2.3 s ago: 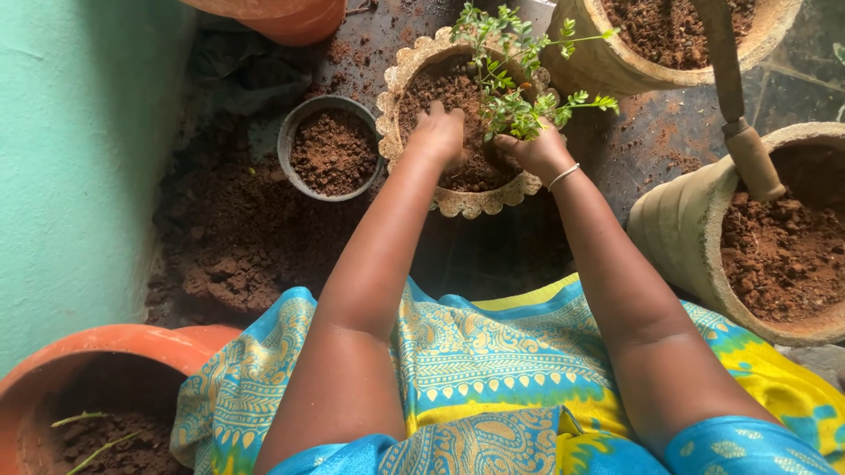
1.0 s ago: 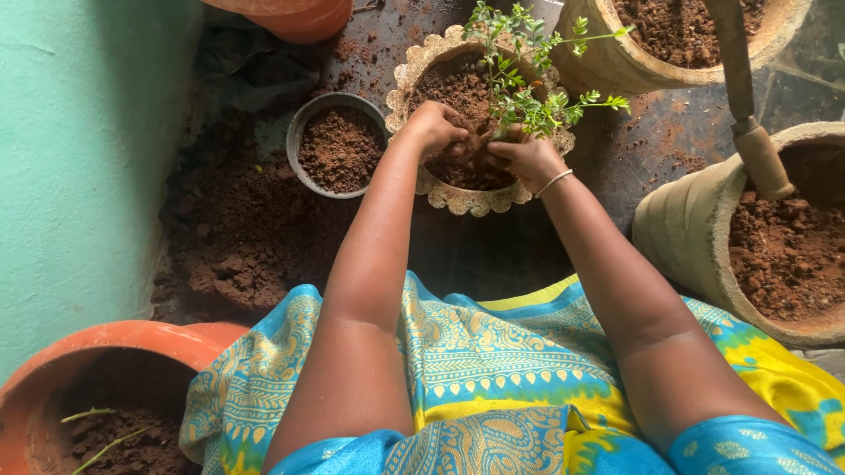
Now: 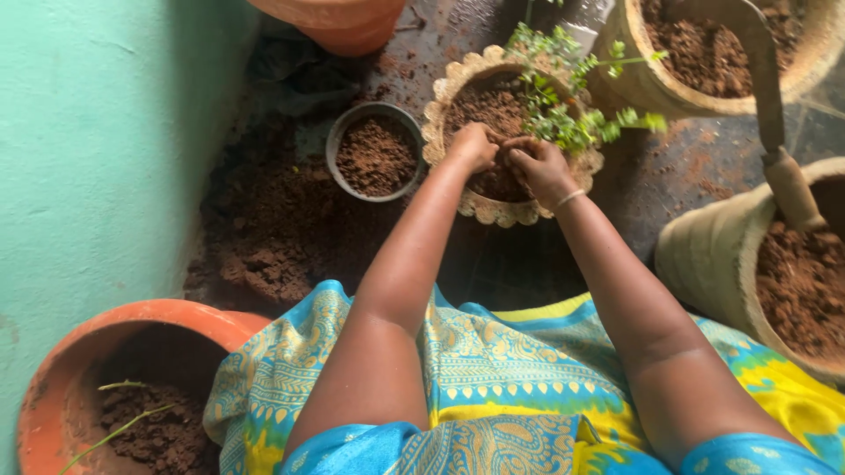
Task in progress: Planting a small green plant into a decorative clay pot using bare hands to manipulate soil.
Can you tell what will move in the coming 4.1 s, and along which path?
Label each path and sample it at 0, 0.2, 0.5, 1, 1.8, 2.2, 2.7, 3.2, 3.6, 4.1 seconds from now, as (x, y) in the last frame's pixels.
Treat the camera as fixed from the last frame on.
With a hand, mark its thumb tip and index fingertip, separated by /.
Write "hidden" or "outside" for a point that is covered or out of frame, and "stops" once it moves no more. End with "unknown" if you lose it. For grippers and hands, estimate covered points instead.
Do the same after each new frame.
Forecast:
handful of reddish-brown soil: (503, 150) (511, 151) (514, 147) (508, 146) (510, 143) (506, 143) (506, 136) (503, 144) (509, 145) (495, 130)
left hand: (497, 152)/(497, 143) (506, 151)/(501, 143) (514, 147)/(509, 141) (499, 145)/(497, 129) (495, 152)/(500, 134) (492, 133)/(500, 123) (504, 133)/(500, 119) (496, 148)/(492, 126) (502, 137)/(502, 134) (483, 114)/(482, 118)
right hand: (510, 154)/(504, 148) (511, 145)/(508, 152) (518, 133)/(514, 153) (510, 150)/(512, 143) (509, 159)/(506, 142) (522, 134)/(508, 135) (546, 106)/(497, 114) (484, 180)/(483, 135) (513, 154)/(505, 142) (504, 118)/(497, 115)

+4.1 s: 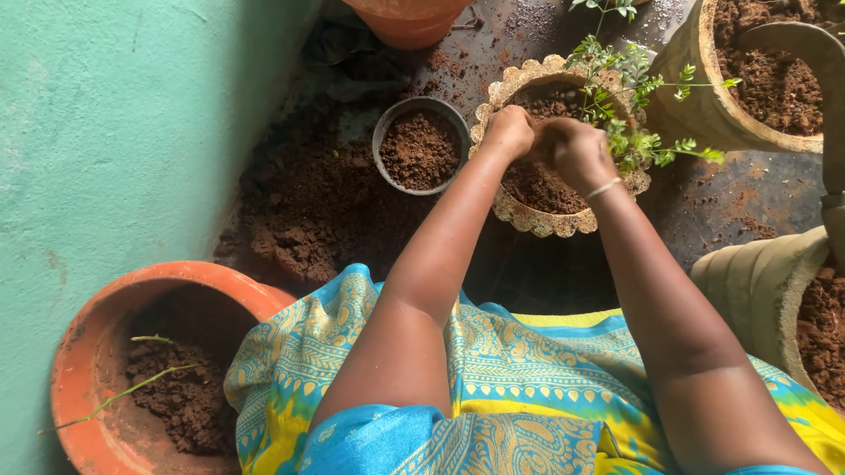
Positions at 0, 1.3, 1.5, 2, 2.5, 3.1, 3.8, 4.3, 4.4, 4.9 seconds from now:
left hand: (531, 124)/(528, 128) (518, 109)/(533, 123) (526, 118)/(536, 123) (529, 114)/(530, 124) (531, 93)/(533, 113) (514, 109)/(529, 127) (513, 112)/(516, 124) (516, 121)/(529, 129) (518, 119)/(529, 128) (535, 113)/(539, 120)
right hand: (556, 130)/(548, 127) (561, 91)/(549, 121) (548, 111)/(542, 120) (547, 162)/(536, 149) (505, 165)/(511, 144) (589, 91)/(573, 118) (510, 172)/(520, 137) (552, 122)/(547, 137) (574, 104)/(560, 124) (561, 113)/(550, 113)

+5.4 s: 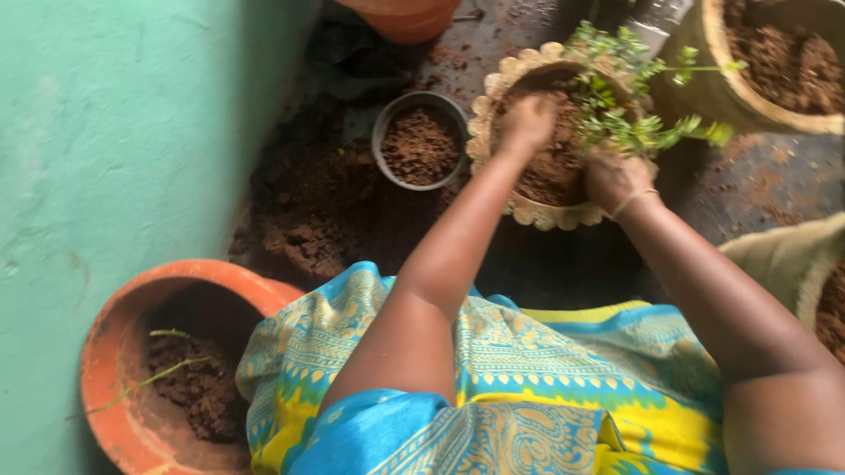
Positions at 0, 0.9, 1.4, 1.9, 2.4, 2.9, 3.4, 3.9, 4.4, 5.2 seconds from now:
handful of reddish-brown soil: (554, 142) (576, 129) (590, 130) (594, 101) (598, 118) (580, 114) (576, 128) (571, 125) (568, 131) (571, 146)
left hand: (551, 97)/(543, 100) (592, 187)/(559, 112) (577, 133)/(577, 125) (586, 86)/(580, 99) (579, 98)/(582, 101) (565, 83)/(572, 99) (568, 103)/(581, 109) (560, 102)/(568, 110) (565, 105)/(571, 112) (566, 113)/(563, 127)
right hand: (590, 173)/(593, 170) (613, 137)/(600, 123) (601, 137)/(607, 122) (650, 92)/(639, 92) (629, 119)/(619, 114) (600, 110)/(588, 121) (587, 106)/(580, 99) (581, 98)/(575, 108) (569, 111)/(571, 110) (583, 165)/(587, 168)

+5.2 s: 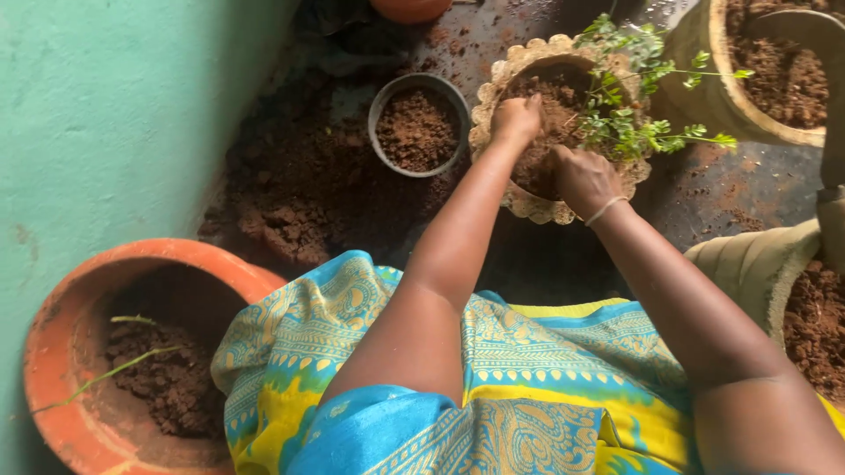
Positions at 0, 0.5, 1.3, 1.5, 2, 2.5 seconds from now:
handful of reddish-brown soil: (548, 139) (545, 140) (541, 122) (540, 127) (540, 127) (539, 147)
left hand: (542, 105)/(539, 119) (555, 151)/(546, 101) (539, 90)/(527, 93) (533, 80)/(531, 110) (543, 111)/(548, 107) (526, 162)/(536, 131)
right hand: (560, 158)/(563, 160) (530, 187)/(566, 132) (592, 110)/(583, 114) (613, 110)/(597, 115) (579, 121)/(576, 112) (530, 189)/(552, 154)

